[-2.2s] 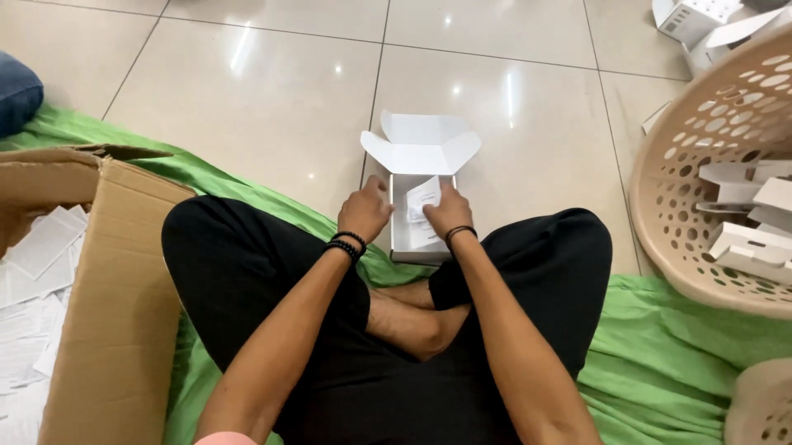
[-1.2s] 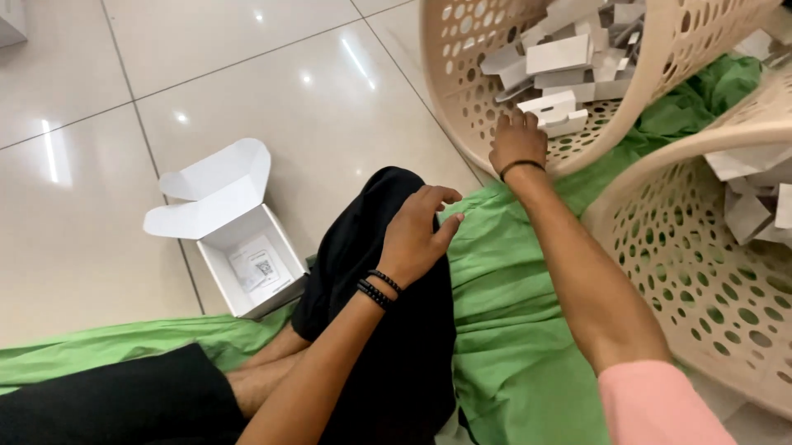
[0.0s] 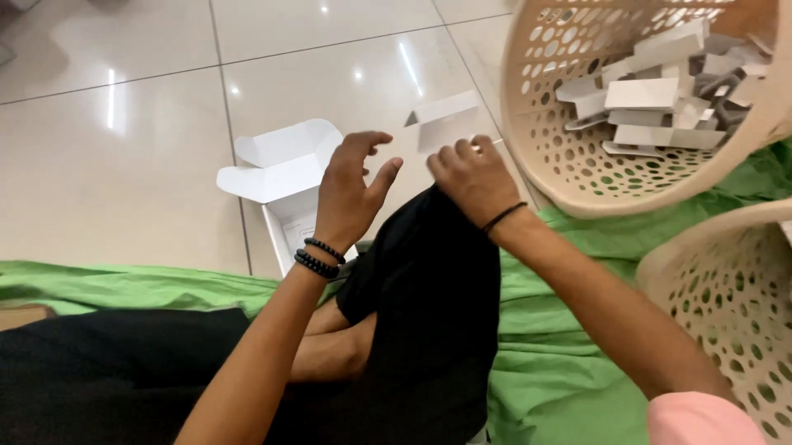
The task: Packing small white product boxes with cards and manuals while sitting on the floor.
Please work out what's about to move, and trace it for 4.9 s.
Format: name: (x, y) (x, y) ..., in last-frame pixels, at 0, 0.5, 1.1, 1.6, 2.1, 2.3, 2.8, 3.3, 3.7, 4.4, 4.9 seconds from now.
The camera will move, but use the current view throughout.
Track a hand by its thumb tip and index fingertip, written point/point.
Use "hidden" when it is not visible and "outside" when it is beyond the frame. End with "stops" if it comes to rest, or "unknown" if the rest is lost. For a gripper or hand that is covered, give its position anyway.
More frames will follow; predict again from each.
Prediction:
folded white cardboard insert with slot: (445, 124) (307, 216) (310, 237) (308, 240) (308, 240) (308, 240) (308, 240) hidden hidden hidden hidden
white cardboard insert with round hole: hidden hidden hidden hidden outside (786, 241) (712, 315) (373, 205) (285, 229) (289, 232) (292, 233)
left hand: (400, 160)/(387, 140) (291, 213)/(283, 197) (281, 219)/(283, 219) (498, 244)/(498, 229) (676, 322)/(686, 308) (665, 315)/(669, 304) (656, 332)/(710, 272) (378, 224)/(323, 131) (272, 210)/(244, 183) (281, 223)/(254, 198) (305, 249)/(286, 196)
right hand: (446, 169)/(444, 164) (317, 249)/(301, 237) (351, 254)/(343, 241) (563, 238)/(566, 228) (767, 263)/(771, 247) (754, 255)/(763, 241) (758, 328)/(755, 343) (475, 185)/(483, 154) (310, 205)/(327, 178) (320, 220)/(330, 177) (342, 232)/(330, 182)

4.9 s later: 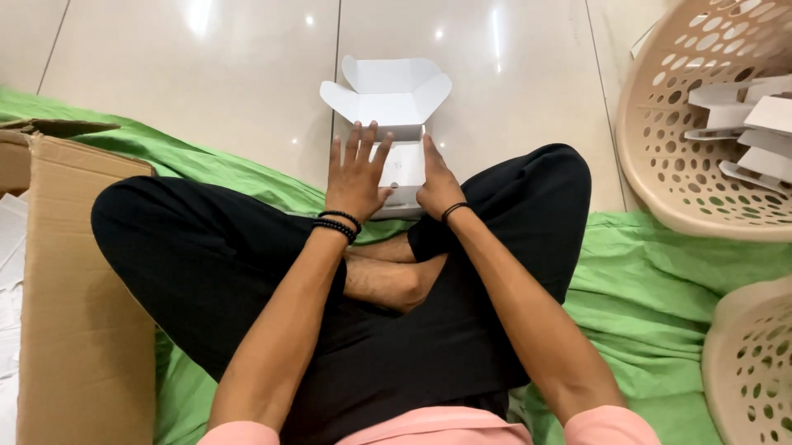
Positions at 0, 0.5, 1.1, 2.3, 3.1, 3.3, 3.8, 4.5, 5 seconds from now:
white product box with hinged lid: (395, 163) (392, 167) (396, 151) (390, 163) (389, 167) (389, 166) (395, 144) stops
left hand: (388, 192)/(388, 134) (335, 104)/(324, 114) (292, 94)/(342, 101) (325, 111)/(348, 107) (333, 112)/(345, 104) (354, 120)/(348, 97) (366, 172)/(363, 136) (351, 120)/(352, 129) (352, 122)/(353, 129)
right hand: (425, 186)/(430, 132) (442, 104)/(438, 114) (490, 82)/(435, 89) (482, 106)/(435, 105) (482, 107)/(444, 102) (447, 125)/(466, 89) (419, 172)/(417, 136) (446, 124)/(446, 101) (447, 122)/(446, 103)

